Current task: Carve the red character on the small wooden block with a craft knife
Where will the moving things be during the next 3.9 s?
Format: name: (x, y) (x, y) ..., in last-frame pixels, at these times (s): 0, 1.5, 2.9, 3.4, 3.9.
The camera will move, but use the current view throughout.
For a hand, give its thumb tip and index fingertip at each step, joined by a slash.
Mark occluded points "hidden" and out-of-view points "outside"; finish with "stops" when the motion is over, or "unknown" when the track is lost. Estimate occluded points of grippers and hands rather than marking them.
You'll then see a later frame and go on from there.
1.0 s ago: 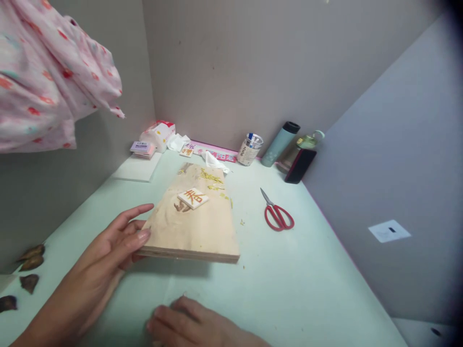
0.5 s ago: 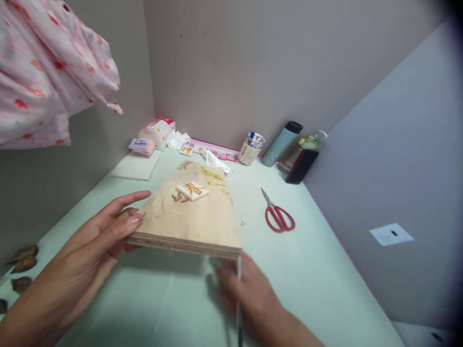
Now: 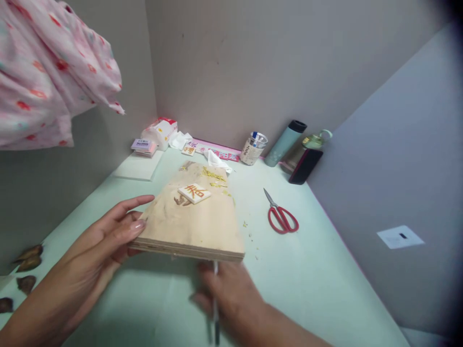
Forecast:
small block with red character and yellow-green back: (194, 194) (195, 219) (195, 216) (190, 208) (192, 205)
silver craft knife: (216, 301) (235, 241) (209, 275) (244, 240) (252, 237)
left hand: (149, 214)/(151, 198) (195, 236)/(191, 204) (194, 224)/(195, 205) (190, 216)/(188, 199) (189, 206)/(188, 200)
right hand: (197, 287)/(200, 263) (231, 226)/(222, 217) (204, 271)/(195, 266) (234, 226)/(231, 228) (240, 217)/(236, 219)

